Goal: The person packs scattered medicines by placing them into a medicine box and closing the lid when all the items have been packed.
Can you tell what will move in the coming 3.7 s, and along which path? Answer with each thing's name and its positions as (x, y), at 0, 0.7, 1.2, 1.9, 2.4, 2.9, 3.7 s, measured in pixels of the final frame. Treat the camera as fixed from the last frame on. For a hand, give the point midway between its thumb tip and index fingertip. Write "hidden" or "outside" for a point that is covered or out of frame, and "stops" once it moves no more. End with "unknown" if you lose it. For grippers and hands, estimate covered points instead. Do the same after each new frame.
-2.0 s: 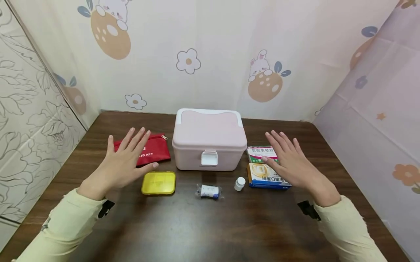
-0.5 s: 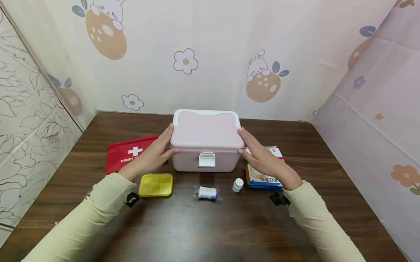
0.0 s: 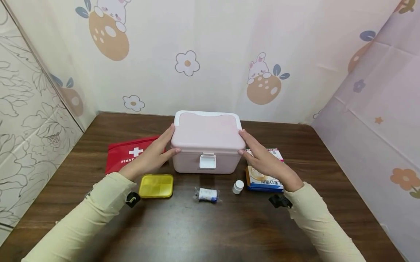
pink medicine box lid: (208, 131) (209, 123) (211, 115) (211, 106) (211, 101) (211, 97) (210, 93)
left hand: (183, 138) (182, 125) (182, 112) (181, 101) (183, 94) (181, 89) (179, 87)
right hand: (246, 141) (249, 129) (252, 117) (254, 101) (257, 92) (256, 89) (253, 87)

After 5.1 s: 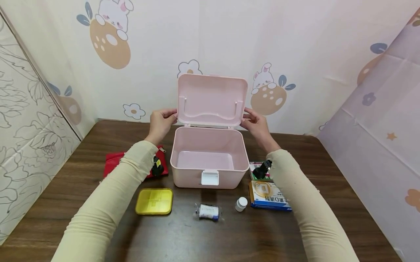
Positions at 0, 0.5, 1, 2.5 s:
pink medicine box lid: (212, 100) (210, 102) (209, 105) (209, 116)
left hand: (183, 112) (184, 113) (184, 114) (174, 120)
right hand: (249, 113) (247, 115) (246, 117) (249, 126)

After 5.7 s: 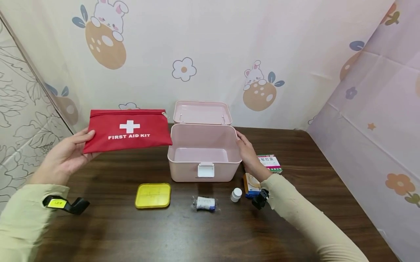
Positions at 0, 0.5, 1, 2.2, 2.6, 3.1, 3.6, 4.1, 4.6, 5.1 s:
red first aid pouch: hidden (160, 124) (183, 127) (202, 137) (205, 140) (206, 144) (205, 147) (204, 149) (203, 153) (204, 153)

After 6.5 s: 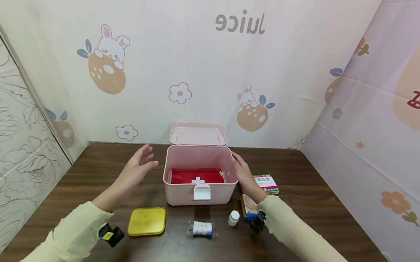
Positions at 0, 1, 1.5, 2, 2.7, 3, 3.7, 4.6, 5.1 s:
yellow pill case: (147, 221) (151, 220) (152, 221) (153, 222) (160, 214) (164, 208) (179, 184) (186, 154) (192, 153)
left hand: (158, 154) (161, 222) (160, 224) (160, 224) (170, 215) (174, 208) (188, 184) (197, 154) (203, 152)

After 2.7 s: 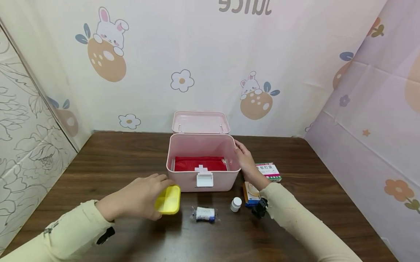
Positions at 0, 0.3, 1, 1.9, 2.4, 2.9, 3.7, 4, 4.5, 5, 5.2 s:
yellow pill case: (164, 200) (167, 195) (182, 172) (188, 143) (194, 142) (207, 148) (215, 155) (219, 158) (221, 162) stops
left hand: (174, 202) (177, 194) (191, 173) (200, 142) (206, 141) (219, 149) (226, 160) stops

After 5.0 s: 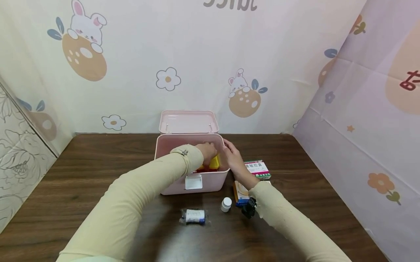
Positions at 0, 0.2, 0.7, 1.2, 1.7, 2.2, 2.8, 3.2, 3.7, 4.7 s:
wrapped white bandage roll: (195, 216) (195, 216) (195, 216) (195, 216) (195, 216) (197, 215) (197, 216) (201, 214) (201, 182) (210, 152)
left hand: (215, 163) (215, 163) (218, 163) (226, 154) (216, 204) (201, 218) (200, 217) (204, 215) (204, 184) (216, 151)

